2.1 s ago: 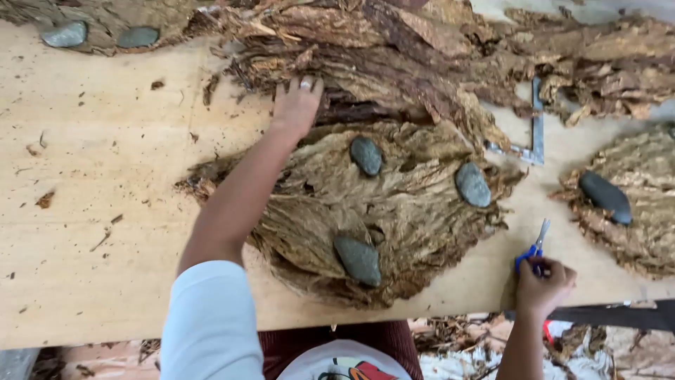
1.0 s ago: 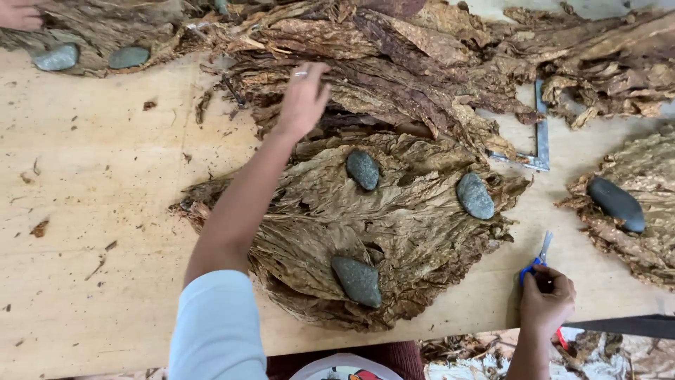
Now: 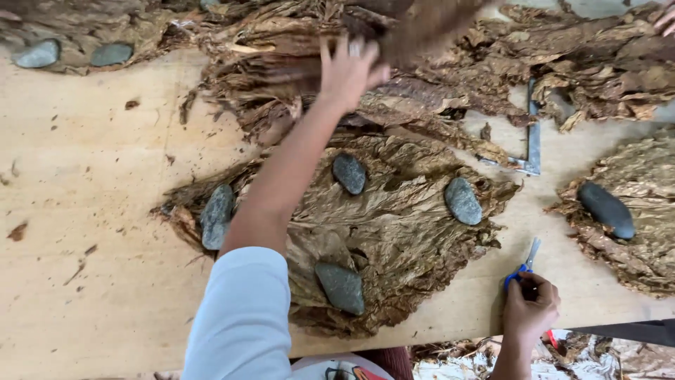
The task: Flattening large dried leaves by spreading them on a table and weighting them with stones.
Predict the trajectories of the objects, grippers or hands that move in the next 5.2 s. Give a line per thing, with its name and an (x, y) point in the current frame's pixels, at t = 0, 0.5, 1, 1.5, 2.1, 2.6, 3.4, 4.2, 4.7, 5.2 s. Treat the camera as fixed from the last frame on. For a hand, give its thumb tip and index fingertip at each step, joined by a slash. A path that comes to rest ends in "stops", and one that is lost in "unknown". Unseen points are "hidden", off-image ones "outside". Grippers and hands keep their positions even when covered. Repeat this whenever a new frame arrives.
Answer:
large dried tobacco leaf: hidden hidden hidden hidden hidden (380, 121) (361, 161) (354, 179) (372, 149) (359, 80)
left hand: (391, 72)/(377, 47) (289, 91)/(291, 71) (344, 89)/(353, 65) (348, 91)/(349, 77) (324, 48)/(333, 34) (305, 100)/(304, 93) (292, 186)/(311, 167) (313, 220)/(327, 184) (303, 149)/(303, 147) (294, 49)/(302, 38)
right hand: (516, 283)/(520, 277) (510, 289)/(514, 276) (514, 302)/(527, 288) (517, 313)/(533, 300) (516, 313)/(530, 302) (506, 319)/(518, 307) (479, 307)/(487, 296) (373, 302)/(375, 288) (377, 306)/(376, 298) (376, 307)/(376, 293)

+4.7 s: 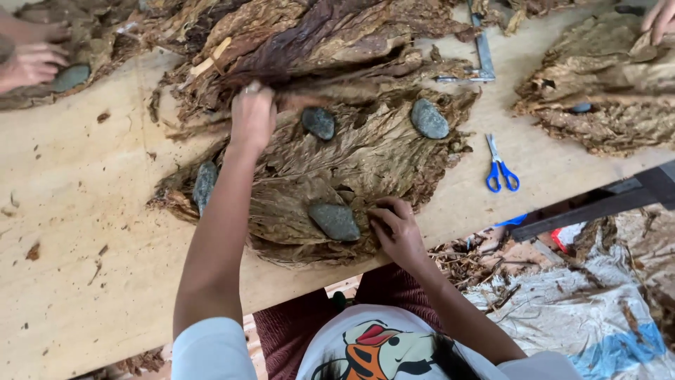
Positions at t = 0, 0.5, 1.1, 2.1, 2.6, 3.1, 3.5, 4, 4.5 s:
large dried tobacco leaf: (332, 87) (301, 25) (285, 61) (281, 198) (274, 193) (264, 194) (246, 193) (247, 202) (232, 219)
flat angular gray-green stone: (334, 222) (334, 222) (334, 222) (334, 222) (334, 222) (334, 222) (334, 222) (334, 222) (316, 220)
left hand: (270, 104)/(270, 102) (234, 11)/outside (263, 108)/(265, 92) (215, 186)/(212, 187) (227, 188)/(229, 186) (215, 182)/(213, 186) (153, 172)/(153, 168) (146, 190)/(137, 155) (333, 143)/(331, 142)
right hand: (373, 219)/(369, 212) (372, 222)/(369, 209) (378, 212)/(379, 201) (317, 221)/(323, 215) (322, 186)/(298, 175) (313, 182)/(310, 179) (324, 205)/(315, 213) (258, 257)/(254, 257) (306, 239)/(303, 223)

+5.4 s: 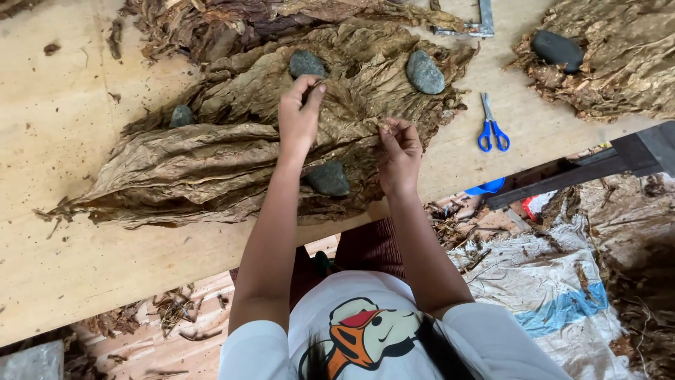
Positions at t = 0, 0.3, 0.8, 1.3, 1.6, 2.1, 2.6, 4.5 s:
large dried tobacco leaf: (232, 164) (233, 166) (244, 172) (260, 165) (267, 168) (256, 156) (248, 145) hidden
left hand: (318, 81)/(327, 89) (343, 129)/(351, 119) (360, 110)/(364, 107) (373, 114)/(373, 111) (370, 88)/(373, 90) (386, 71)/(387, 70) (362, 19)/(359, 22) unknown
right hand: (384, 128)/(388, 122) (390, 120)/(388, 118) (414, 121)/(406, 124) (430, 122)/(425, 120) (437, 126)/(442, 125) (379, 145)/(390, 147) (387, 163)/(399, 167) (430, 132)/(467, 107)

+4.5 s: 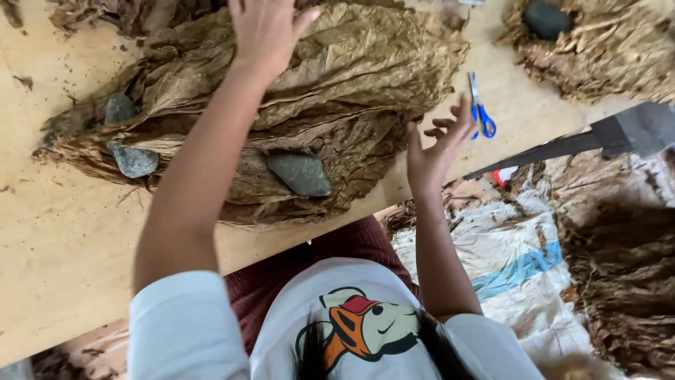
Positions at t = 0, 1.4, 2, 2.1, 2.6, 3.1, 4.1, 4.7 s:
large dried tobacco leaf: hidden (305, 95) (307, 84) (309, 90) (284, 90) (273, 106) (270, 120) (261, 111)
knobbly speckled gray stone: (127, 137) (127, 137) (127, 137) (127, 137) (127, 137) (127, 137) (127, 137) (98, 129)
right hand: (409, 124)/(451, 98) (366, 181)/(364, 174) (398, 136)/(397, 122) (404, 153)/(406, 140) (368, 171)/(361, 142) (219, 177)/(211, 173) (180, 184)/(176, 177) (76, 183)/(80, 123)

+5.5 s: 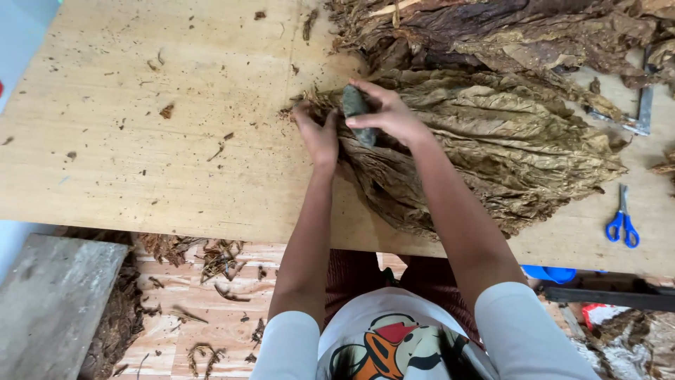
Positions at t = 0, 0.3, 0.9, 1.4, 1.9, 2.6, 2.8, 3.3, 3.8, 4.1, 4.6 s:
large dried tobacco leaf: (469, 142) (473, 140) (474, 135) (475, 128) (484, 132) (475, 147) (462, 143) (473, 149) (473, 153) (471, 155) (467, 156)
knobbly speckled gray stone: (359, 115) (343, 118) (336, 106) (343, 114) stops
flat angular gray-green stone: (463, 201) (463, 201) (463, 201) (450, 193) (457, 196) (483, 149) (480, 149) (452, 177) (461, 184) (467, 189) (467, 189)
left hand: (335, 108)/(309, 100) (323, 123)/(317, 105) (339, 152)/(325, 109) (422, 174)/(438, 154) (439, 165)/(445, 161) (443, 201)/(446, 198) (447, 201)/(459, 188) (411, 191)/(422, 184) (386, 196)/(392, 194) (386, 179)/(397, 184) (384, 208)/(394, 204)
right hand: (346, 130)/(349, 86) (324, 125)/(340, 86) (324, 117)/(350, 76) (457, 187)/(465, 176) (461, 212)/(474, 181) (490, 137)/(486, 150) (487, 143)/(484, 144) (442, 188)/(471, 161) (441, 198)/(466, 171) (421, 218)/(427, 211) (420, 230)/(416, 220)

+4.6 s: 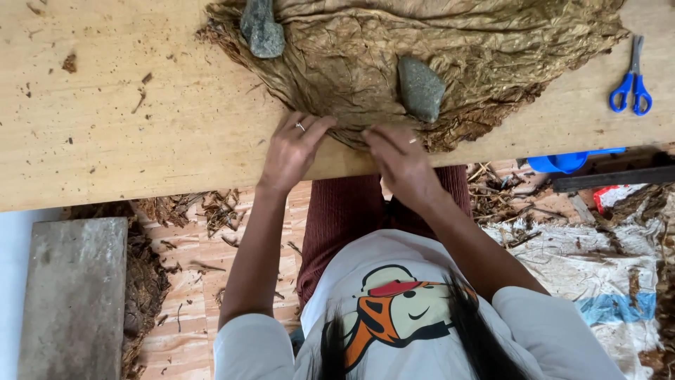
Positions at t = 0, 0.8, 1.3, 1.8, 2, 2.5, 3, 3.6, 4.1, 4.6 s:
large dried tobacco leaf: (417, 44) (435, 31) (423, 23) (423, 23) (423, 23) (423, 23) (423, 23) (423, 23) (414, 39) (407, 47)
flat angular gray-green stone: (421, 89) (421, 89) (411, 73) (422, 103) (427, 80) (414, 105) stops
small oval dark gray stone: hidden outside outside outside outside outside outside outside (403, 54) outside
left hand: (325, 131)/(335, 124) (371, 105)/(375, 86) (405, 138)/(405, 53) (405, 150)/(399, 54) (406, 152)/(400, 52) (402, 145)/(399, 52) (401, 145)/(400, 58) (397, 111)/(402, 40) outside outside
right hand: (373, 149)/(365, 138) (389, 138)/(387, 137) (402, 93)/(420, 55) (409, 119)/(433, 72) (412, 99)/(440, 52) (430, 4)/outside outside outside (384, 79)/(397, 30) (437, 12)/outside

